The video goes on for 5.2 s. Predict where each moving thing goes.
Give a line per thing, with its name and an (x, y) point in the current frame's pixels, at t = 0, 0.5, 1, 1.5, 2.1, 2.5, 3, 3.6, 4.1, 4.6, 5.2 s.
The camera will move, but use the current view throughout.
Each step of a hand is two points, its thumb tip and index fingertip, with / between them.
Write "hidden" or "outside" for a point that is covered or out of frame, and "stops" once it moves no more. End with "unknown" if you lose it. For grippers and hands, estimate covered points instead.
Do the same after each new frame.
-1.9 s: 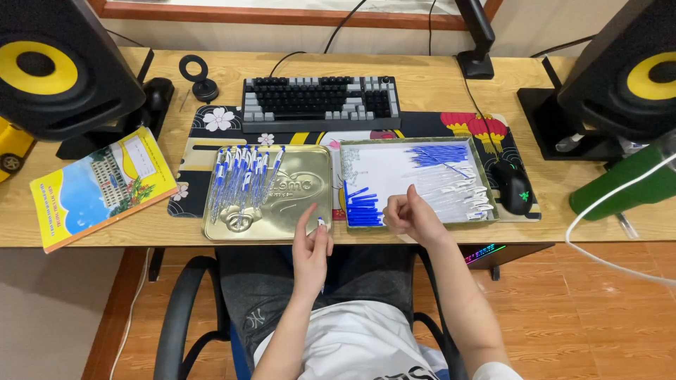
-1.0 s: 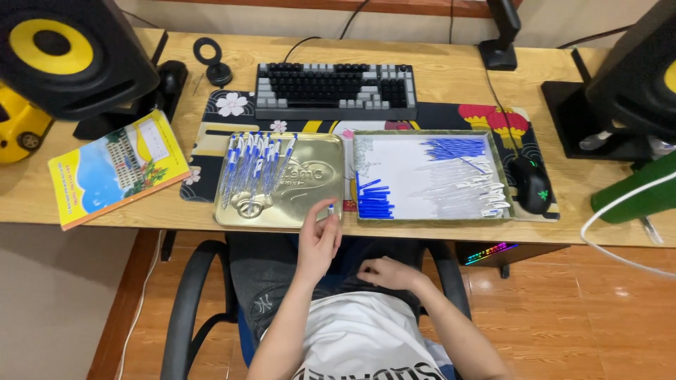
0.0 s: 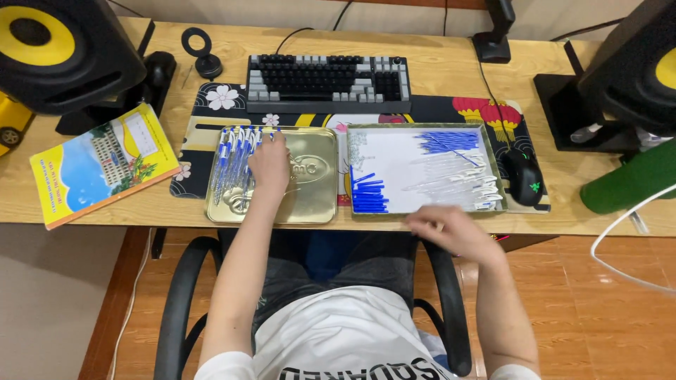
clear pen barrel with white clip: hidden (427, 189) (345, 229) (336, 203) (331, 193) (343, 209) (348, 211) (343, 207) (336, 205) (327, 208) (346, 213)
thin blue ink refill: hidden hidden hidden hidden hidden hidden hidden hidden hidden (435, 162) (392, 187)
left hand: (285, 153)/(279, 145) (341, 178)/(340, 178) (354, 214)/(365, 216) (339, 203)/(341, 197) (334, 194)/(330, 191) (357, 209)/(344, 205) (358, 212)/(348, 204) (352, 207)/(346, 199) (346, 206)/(338, 199) (345, 205)/(329, 205) (358, 214)/(359, 205)
right hand: (410, 230)/(401, 224) (435, 189)/(433, 184) (368, 234)/(356, 225) (377, 163)/(371, 156) (380, 187)/(375, 177) (362, 209)/(360, 202) (365, 208)/(359, 202) (437, 157)/(435, 155) (432, 149)/(433, 143) (442, 149)/(439, 140) (374, 198)/(375, 191)

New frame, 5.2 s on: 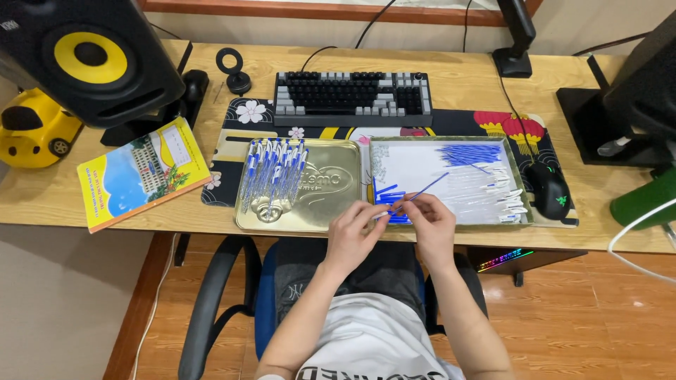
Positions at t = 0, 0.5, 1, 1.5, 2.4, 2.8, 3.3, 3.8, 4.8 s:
clear pen barrel with white clip: (375, 216) (376, 214) (364, 210) (370, 209) (383, 209) (393, 208) (369, 199) (365, 196) (341, 207)
thin blue ink refill: (420, 192) (408, 203) hidden hidden hidden hidden hidden hidden hidden
left hand: (387, 218)/(388, 208) (386, 214)/(387, 205) (373, 209)/(374, 201) (379, 211)/(380, 202) (385, 212)/(386, 203) (393, 211)/(396, 200) (362, 201)/(370, 183) (367, 201)/(370, 180) (346, 204)/(340, 180)
right hand: (403, 203)/(404, 195) (394, 208)/(388, 198) (407, 199)/(405, 194) (396, 204)/(392, 195) (395, 207)/(391, 202) (406, 223)/(396, 197) (534, 178)/(558, 161) stops

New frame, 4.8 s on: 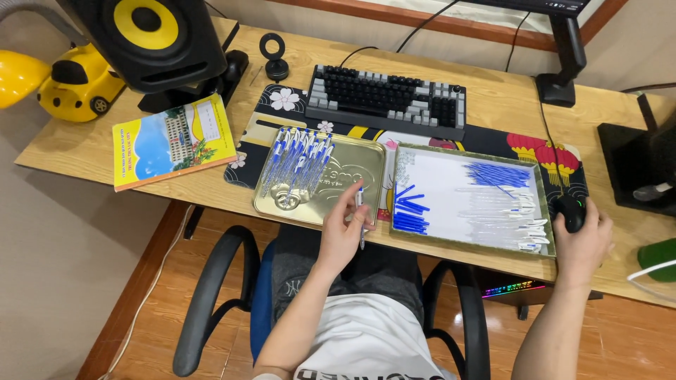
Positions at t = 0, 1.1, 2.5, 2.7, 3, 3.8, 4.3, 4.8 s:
left hand: (366, 207)/(363, 182) (346, 177)/(340, 175) (340, 172)/(315, 154) (331, 164)/(307, 145) (306, 165)/(288, 140) (283, 184)/(282, 162) (283, 173)/(286, 162) (365, 239)/(370, 231)
right hand: (561, 217)/(587, 199) (538, 204)/(537, 196) (415, 200)/(409, 190) (364, 186)/(357, 175) (316, 184)/(308, 159) (319, 179)/(305, 158) (363, 174)/(356, 155) (470, 190)/(464, 185)

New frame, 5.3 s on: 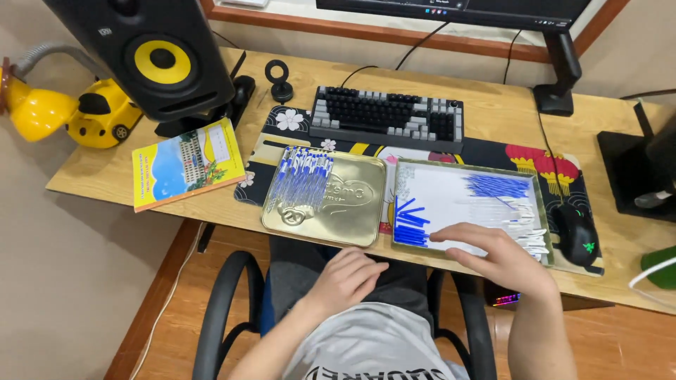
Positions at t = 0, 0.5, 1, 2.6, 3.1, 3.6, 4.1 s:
left hand: (378, 274)/(386, 267) (350, 280)/(335, 281) (313, 269)/(294, 278) (420, 175)/(404, 73) (376, 190)/(380, 145) (368, 202)/(384, 187) (389, 254)/(399, 250)
right hand: (448, 252)/(431, 242) (457, 281)/(484, 290) (491, 260)/(502, 284) unknown

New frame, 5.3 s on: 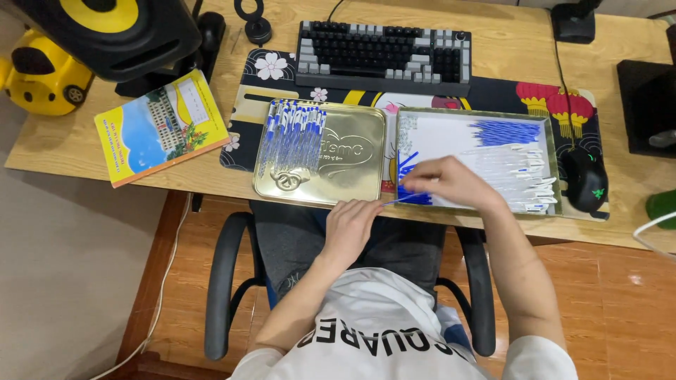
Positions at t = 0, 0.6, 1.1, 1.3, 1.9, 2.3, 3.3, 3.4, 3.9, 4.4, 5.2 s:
thin blue ink refill: (399, 199) (374, 208) (364, 207) (358, 213) (353, 207) (380, 175) (374, 200) (378, 200) (414, 193) (464, 183) (452, 198)
left hand: (378, 209)/(383, 204) (366, 217)/(367, 213) (369, 219)/(369, 214) (372, 226)/(371, 223) (361, 228)/(367, 229) (393, 184)/(409, 181) (377, 197)/(385, 186) (377, 198)/(386, 187) (384, 206)/(394, 190) (380, 216)/(388, 205) (382, 214)/(388, 204)
right hand: (406, 180)/(403, 180) (421, 126)/(419, 126) (492, 151)/(489, 150) (485, 160)/(488, 154) (485, 152)/(489, 151) (396, 227)/(388, 219) (410, 181)/(411, 175) (407, 183)/(407, 177) (376, 216)/(376, 207) (457, 186)/(456, 180) (440, 197)/(440, 193)

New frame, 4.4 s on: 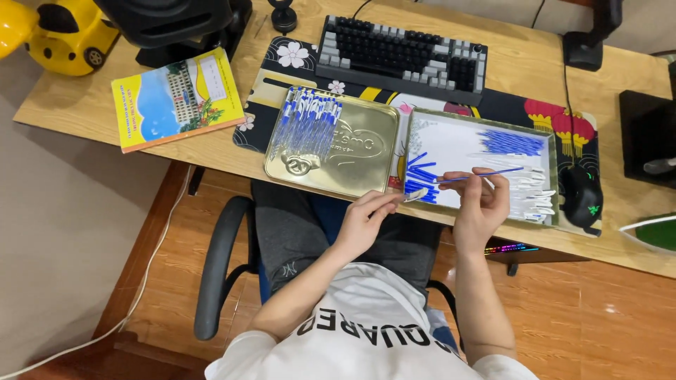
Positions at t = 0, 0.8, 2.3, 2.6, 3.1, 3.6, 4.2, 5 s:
thin blue ink refill: (481, 175) (467, 188) hidden hidden hidden hidden hidden hidden
clear pen barrel with white clip: (408, 197) (408, 198) (397, 197) (394, 198) (397, 195) (387, 202) (388, 202) (393, 199)
blue pen plunger: hidden hidden hidden (448, 167) (433, 178) (418, 189) (419, 185) (426, 182)
right hand: (475, 177)/(473, 172) (456, 186)/(456, 183) (444, 170)/(437, 164) (447, 173)/(443, 165) (424, 186)/(424, 177) (407, 191)/(409, 184) (409, 192)/(413, 184) (414, 184)/(414, 178)

